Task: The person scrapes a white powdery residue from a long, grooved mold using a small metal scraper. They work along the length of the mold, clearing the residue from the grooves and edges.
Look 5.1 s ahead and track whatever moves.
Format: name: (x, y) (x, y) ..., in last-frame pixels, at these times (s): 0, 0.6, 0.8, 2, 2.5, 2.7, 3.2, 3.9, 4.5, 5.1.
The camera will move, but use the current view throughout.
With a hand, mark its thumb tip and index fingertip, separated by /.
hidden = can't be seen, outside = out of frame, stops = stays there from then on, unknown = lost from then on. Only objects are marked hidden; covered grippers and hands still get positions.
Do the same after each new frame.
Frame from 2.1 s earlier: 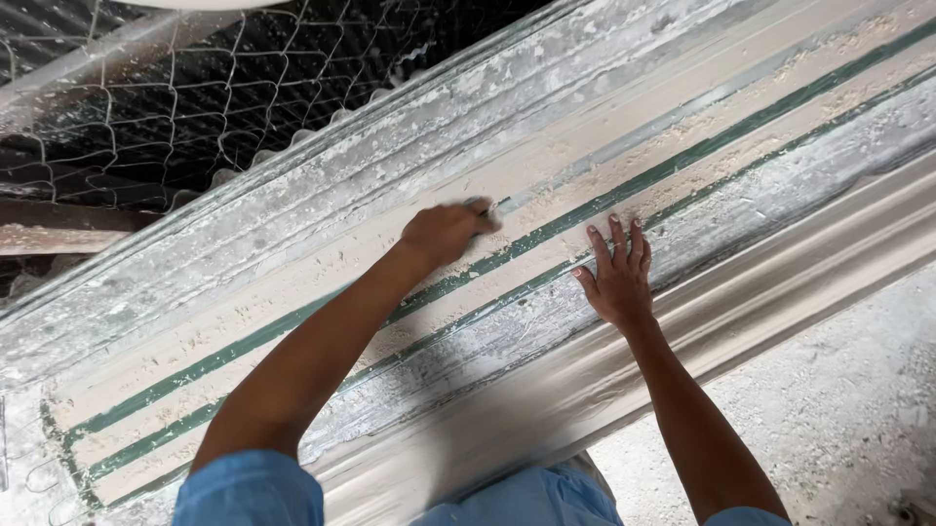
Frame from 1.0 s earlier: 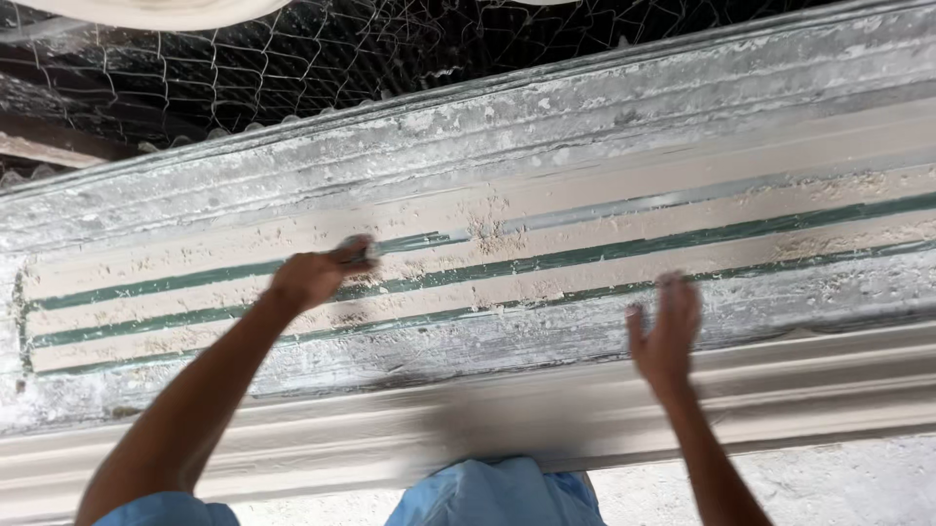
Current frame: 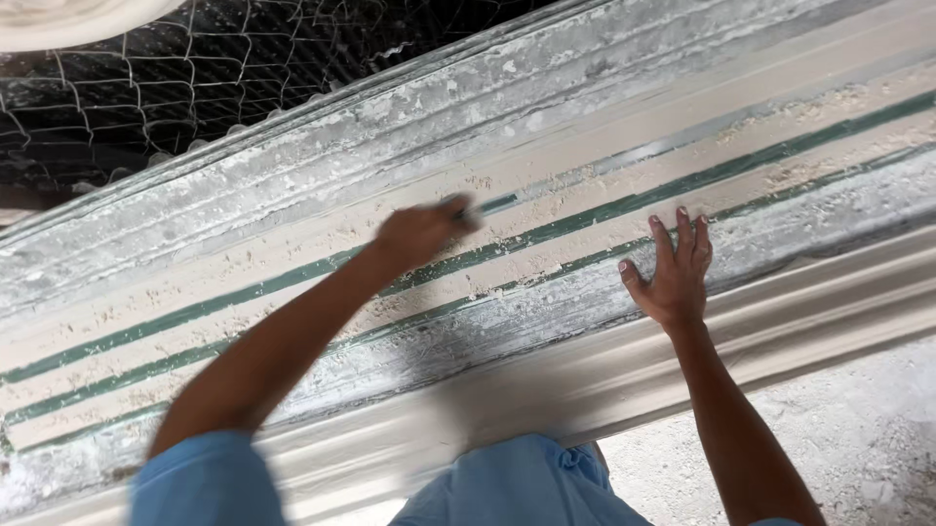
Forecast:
small metal scraper: (459, 215) (420, 243) (438, 225) (424, 251) (477, 235) (584, 195) (641, 172) (576, 201) (540, 224) (618, 392)
left hand: (459, 233)/(465, 210) (385, 270)/(430, 259) (397, 259)/(445, 249) (419, 262)/(446, 236) (464, 245)/(496, 232) (585, 222)/(592, 208) (627, 195)/(665, 189) (563, 230)/(606, 206) (528, 245)/(546, 215) (638, 412)/(600, 379)
right hand: (623, 268)/(654, 225) (625, 269)/(653, 224) (626, 269)/(653, 225) (624, 272)/(652, 231) (634, 268)/(663, 226) (640, 268)/(665, 226) (677, 263)/(697, 220) (858, 202)/(856, 185) (835, 205)/(851, 169) (769, 164)/(769, 134)

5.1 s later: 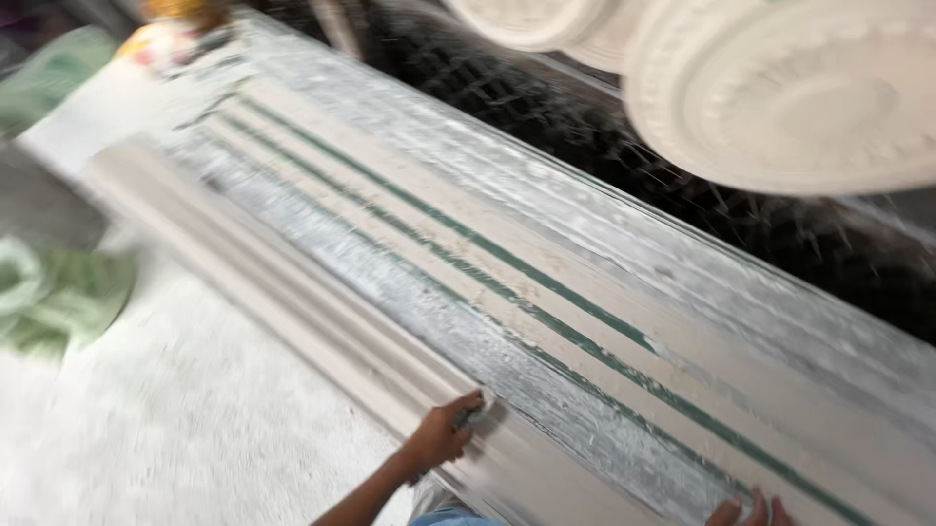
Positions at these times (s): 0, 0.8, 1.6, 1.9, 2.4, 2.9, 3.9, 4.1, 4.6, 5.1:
small metal scraper: (475, 409) (556, 404) (639, 338) (677, 368) (686, 384) (723, 418) (696, 380) (689, 365) (753, 420) (797, 450)
left hand: (468, 431)/(478, 391) (552, 413)/(573, 385) (625, 344)/(644, 345) (655, 365)/(658, 367) (663, 371)/(694, 393) (702, 402)/(735, 433) (680, 377)/(700, 380) (678, 368)/(691, 378) (737, 414)/(764, 437) (766, 436)/(776, 448)
right hand: (726, 452)/(748, 437) outside outside outside outside outside outside outside outside (742, 522)/outside

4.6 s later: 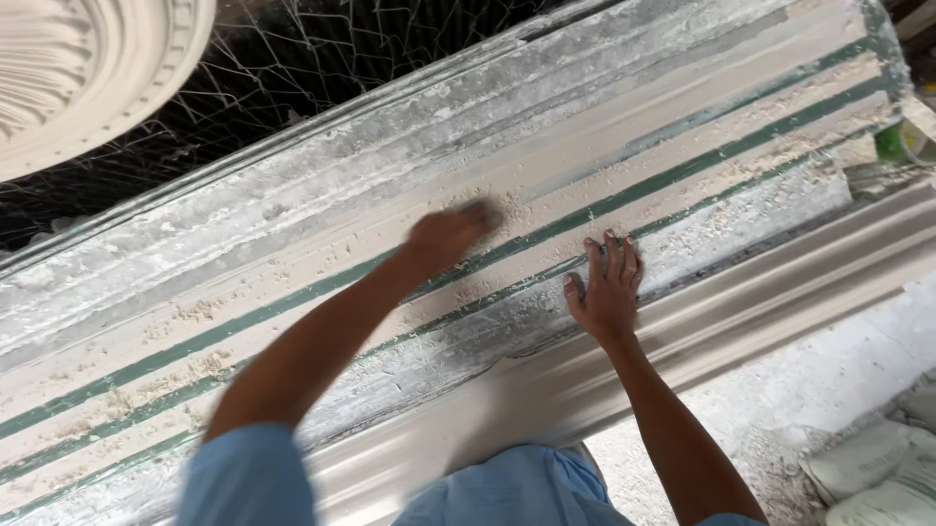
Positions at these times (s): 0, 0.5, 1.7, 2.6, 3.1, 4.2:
small metal scraper: (483, 216) (525, 188) (613, 155) (559, 167) (612, 154) (675, 125)
left hand: (472, 229)/(501, 215) (504, 209)/(518, 203) (603, 180)/(616, 170) (547, 196)/(573, 180) (594, 175)/(626, 149) (661, 144)/(692, 130)
right hand: (568, 278)/(586, 244) (562, 279)/(580, 243) (588, 286)/(590, 252) (832, 138)/(848, 99) (833, 143)/(846, 107) (821, 157)/(838, 119)

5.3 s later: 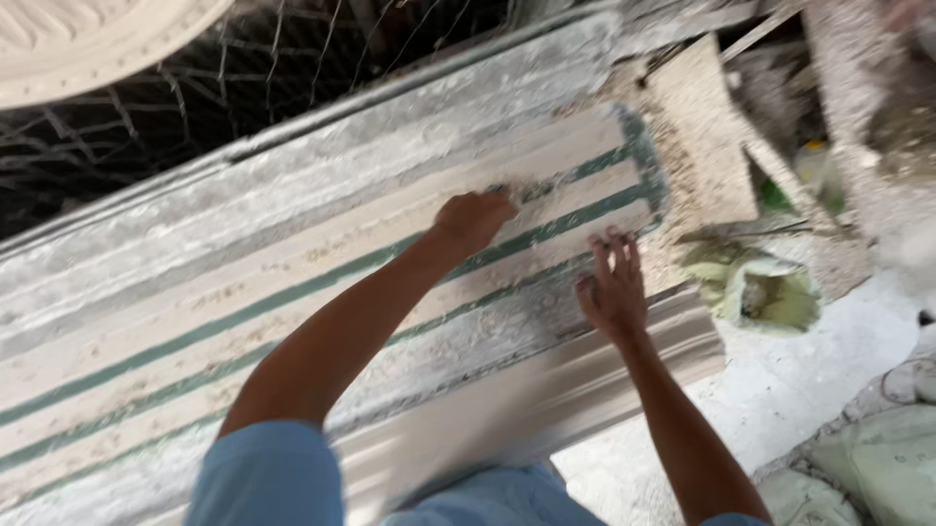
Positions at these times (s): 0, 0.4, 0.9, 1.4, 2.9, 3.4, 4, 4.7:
small metal scraper: (505, 197) (497, 203) (559, 176) (511, 193) (615, 158) (363, 275) (408, 235) outside
left hand: (492, 217)/(514, 208) (479, 225)/(512, 215) (540, 206)/(552, 199) (488, 219)/(518, 216) (595, 172)/(609, 172) (351, 294)/(394, 274) (385, 262)/(422, 248) outside
right hand: (586, 272)/(595, 238) (583, 279)/(600, 240) (576, 286)/(595, 249) (576, 285)/(600, 246) (575, 291)/(584, 253) (569, 281)/(584, 244) (564, 267)/(574, 229) (455, 324)/(447, 314)

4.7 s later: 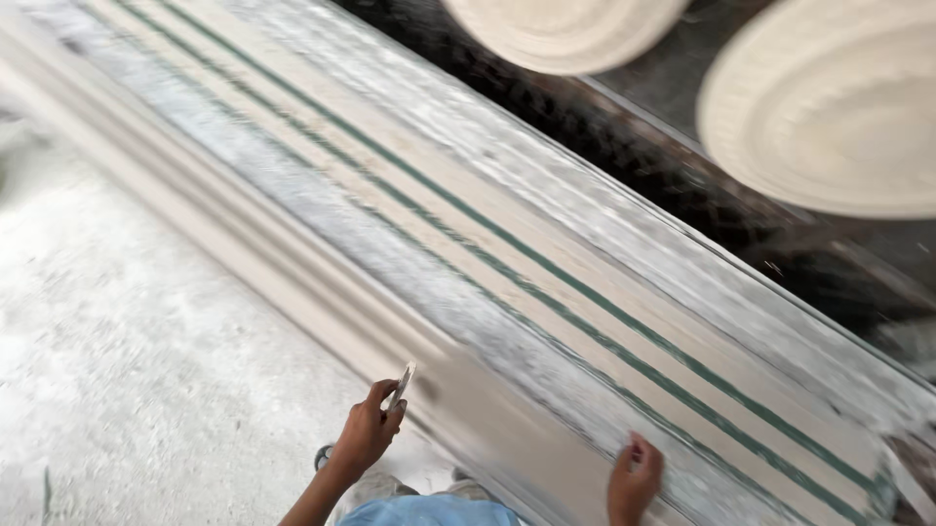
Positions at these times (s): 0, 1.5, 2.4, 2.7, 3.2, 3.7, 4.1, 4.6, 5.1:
small metal scraper: (399, 392) outside outside outside outside outside outside stops
long green grooved mold filled with plaster: (490, 260) (490, 260) (490, 260) (490, 260) outside outside outside stops
left hand: (402, 408)/(395, 390) outside outside outside outside outside outside outside outside
right hand: (630, 442)/(634, 432) outside outside outside outside outside outside outside outside

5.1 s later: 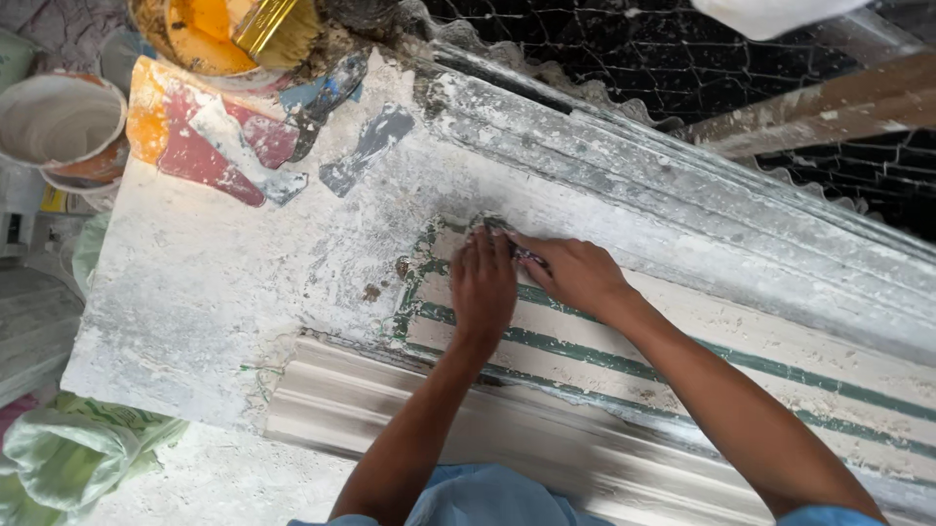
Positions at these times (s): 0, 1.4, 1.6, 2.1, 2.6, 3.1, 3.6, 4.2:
small metal scraper: (507, 243) (482, 214) (485, 207) (526, 216) (518, 219) (546, 230) (484, 212) (511, 220)
left hand: (493, 250)/(481, 224) (424, 211)/(477, 228) (451, 216)/(491, 234) (490, 218)/(524, 237) (493, 219)/(519, 235) (529, 241)/(551, 247) (456, 221)/(496, 231) (498, 226)/(528, 238)
right hand: (514, 261)/(502, 232) (702, 352)/(721, 335) (696, 353)/(719, 336) (693, 352)/(719, 338) (695, 348)/(721, 335) (696, 348)/(722, 335) (688, 346)/(715, 335) (685, 348)/(714, 338)

